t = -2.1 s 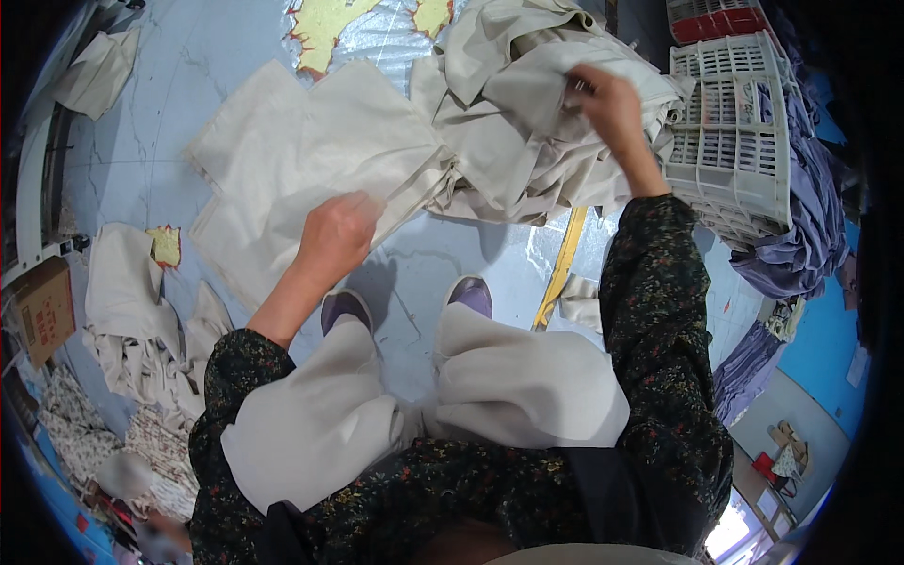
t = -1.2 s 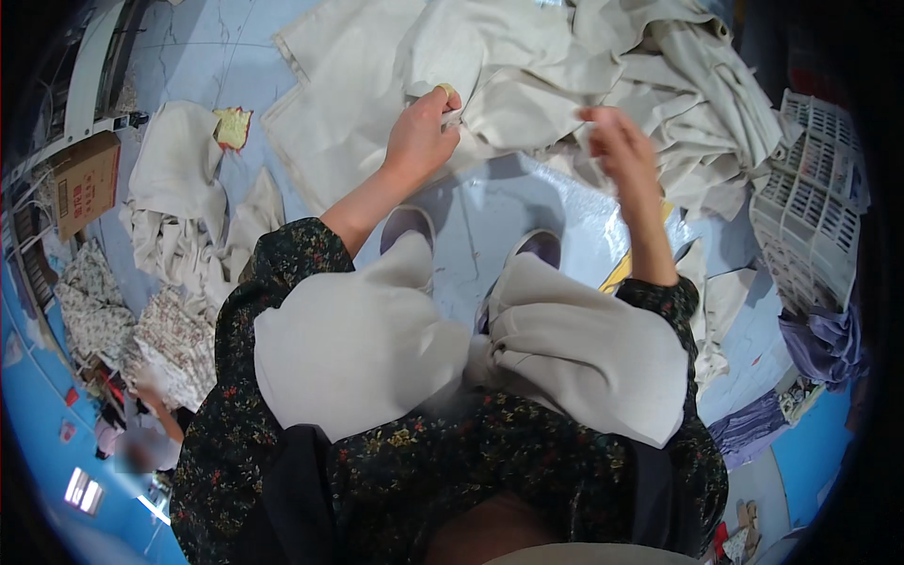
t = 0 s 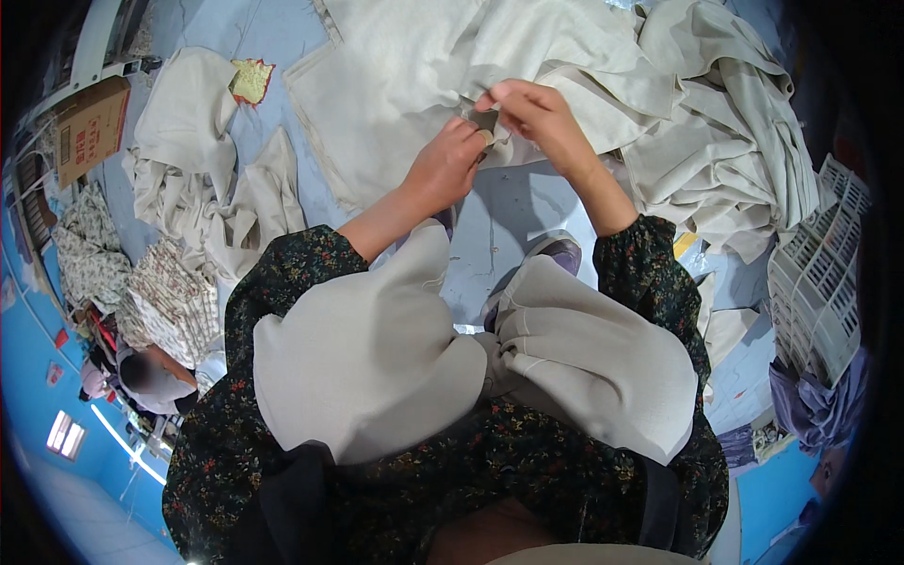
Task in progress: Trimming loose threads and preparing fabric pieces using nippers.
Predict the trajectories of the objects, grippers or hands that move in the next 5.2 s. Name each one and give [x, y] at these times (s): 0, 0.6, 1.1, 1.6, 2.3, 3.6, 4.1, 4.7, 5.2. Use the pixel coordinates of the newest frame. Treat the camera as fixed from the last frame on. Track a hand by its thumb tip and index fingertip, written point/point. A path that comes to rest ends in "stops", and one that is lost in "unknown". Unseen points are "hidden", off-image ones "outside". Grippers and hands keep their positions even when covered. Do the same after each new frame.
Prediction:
black thread nippers: [494, 102] [488, 101] [662, 93] hidden hidden hidden [588, 147] [647, 94] [617, 131]
beige fabric piece: [541, 68] [526, 52] [561, 61] outside [458, 56] [431, 77] stops
beige fabric piece: hidden hidden hidden hidden hidden [598, 80] [624, 102] [626, 95] [625, 92]
left hand: [476, 155]/[489, 142] [494, 170]/[494, 164] outside unknown
right hand: [511, 81]/[489, 99] [489, 92]/[501, 119] [645, 96]/[661, 102] unknown

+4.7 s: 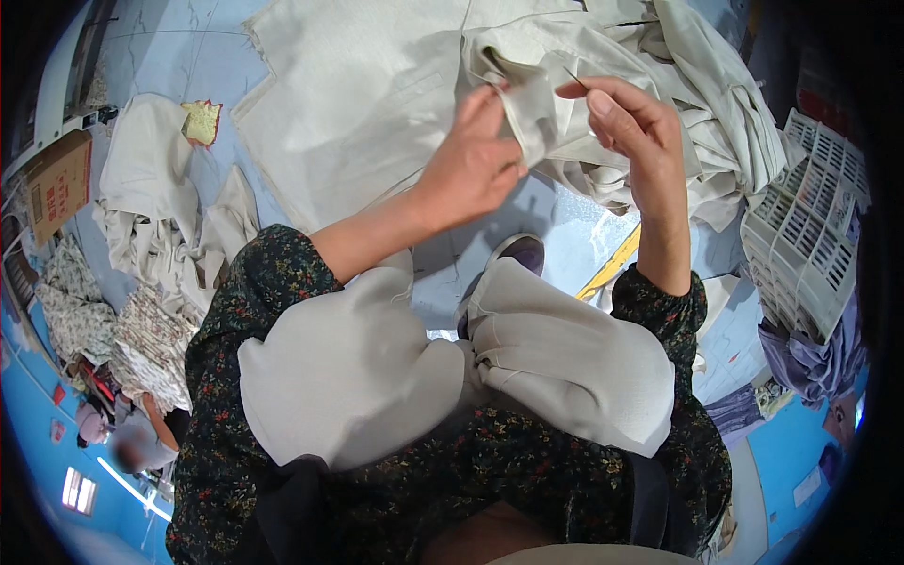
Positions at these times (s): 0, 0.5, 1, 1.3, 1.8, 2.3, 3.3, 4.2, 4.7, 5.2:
black thread nippers: [579, 83] [560, 124] [561, 117] [683, 122] [742, 195] [608, 14] [753, 121] hidden hidden [502, 110]
beige fabric piece: [565, 85] [565, 82] [568, 72] [573, 98] [574, 143] outside [293, 22] stops
beige fabric piece: hidden hidden hidden hidden hidden hidden [697, 89] [777, 241] [580, 118] [442, 106]
left hand: [516, 156]/[526, 141] [525, 199]/[526, 192] [530, 199]/[531, 197] [460, 147]/[447, 146] [468, 33]/[492, 20] [151, 177]/[141, 145] [332, 170]/[332, 153] [618, 119]/[597, 79] [525, 180]/[539, 168] [383, 99]/[396, 86]
right hand: [596, 90]/[571, 99] [563, 113]/[588, 133] [561, 120]/[594, 144] [670, 119]/[690, 124] [732, 205]/[738, 175] [617, 37]/[624, 6] [745, 114]/[764, 118] unknown

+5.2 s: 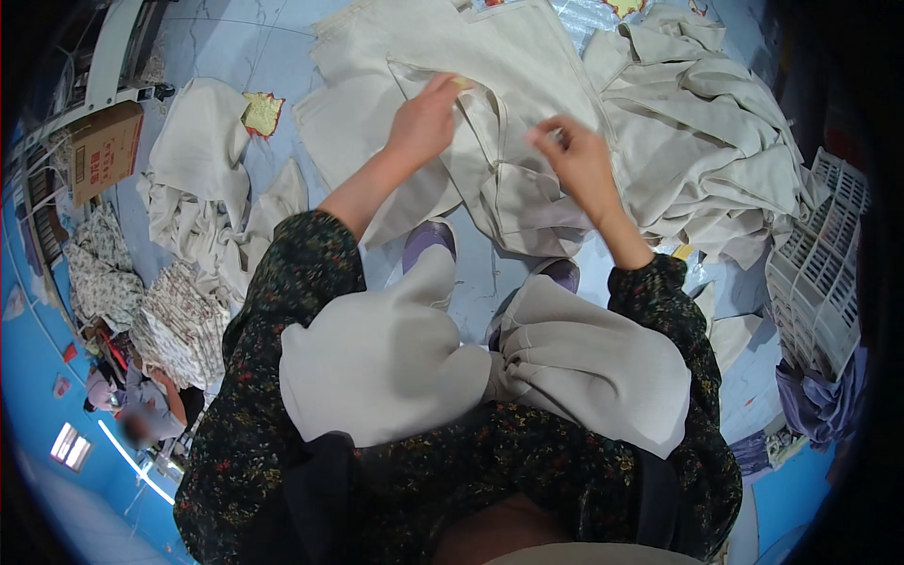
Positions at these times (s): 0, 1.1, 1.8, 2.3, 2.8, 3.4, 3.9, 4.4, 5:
black thread nippers: [557, 137] [628, 157] [619, 114] [438, 101] [432, 95] outside [623, 36] [659, 105] [781, 130]
beige fabric piece: [501, 127] [512, 109] [487, 117] [455, 130] [436, 125] [466, 108] [388, 38] [470, 78] [493, 105]
left hand: [448, 113]/[461, 103] [489, 120]/[490, 106] [412, 111]/[435, 94] [406, 109]/[415, 101] [399, 101]/[406, 96] [349, 97]/[334, 90] [175, 101]/[172, 89] [316, 213]/[320, 194] [437, 142]/[436, 132]
right hand: [532, 147]/[541, 142] [634, 146]/[614, 169] [618, 101]/[603, 122] [440, 97]/[467, 97] [436, 98]/[459, 95] outside unknown

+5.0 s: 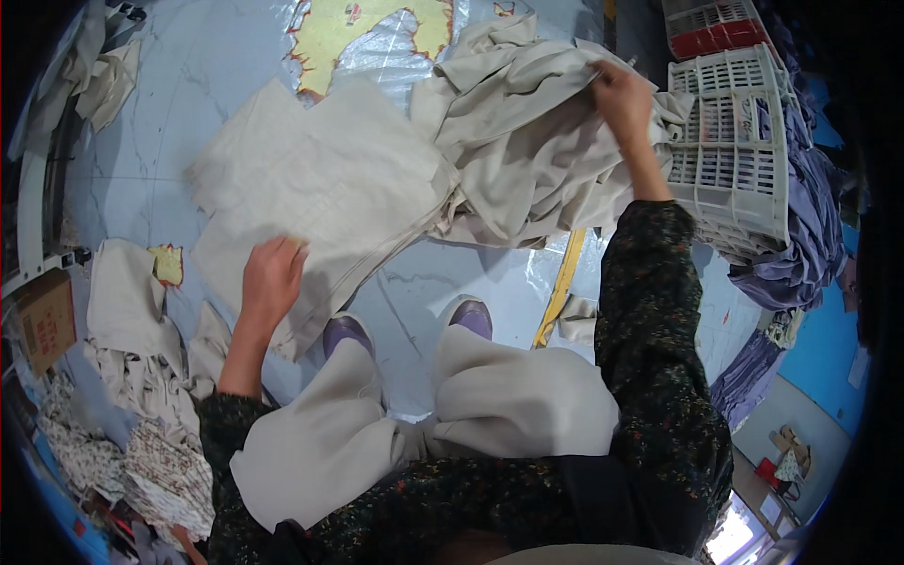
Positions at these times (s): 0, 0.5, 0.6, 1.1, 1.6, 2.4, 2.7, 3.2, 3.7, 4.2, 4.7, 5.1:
black thread nippers: [602, 75] [720, 79] [756, 87] [452, 136] [456, 141] [452, 150] [412, 258] [398, 266] [533, 147] [485, 253] [411, 192] [335, 101]
beige fabric piece: [530, 99] [293, 28] [428, 35] [424, 209] [437, 198] [425, 213] [431, 204] [428, 203] [438, 193] [397, 258] [276, 280] [169, 165]
left hand: [302, 255]/[299, 247] [294, 66]/[280, 37] [239, 140]/[233, 115] [351, 231]/[343, 227] [364, 236]/[361, 237] [374, 231]/[364, 242] [377, 214]/[372, 228] [379, 212]/[376, 223] [355, 201]/[349, 202] [371, 275]/[386, 261] [195, 297]/[202, 271] [121, 258]/[115, 225]

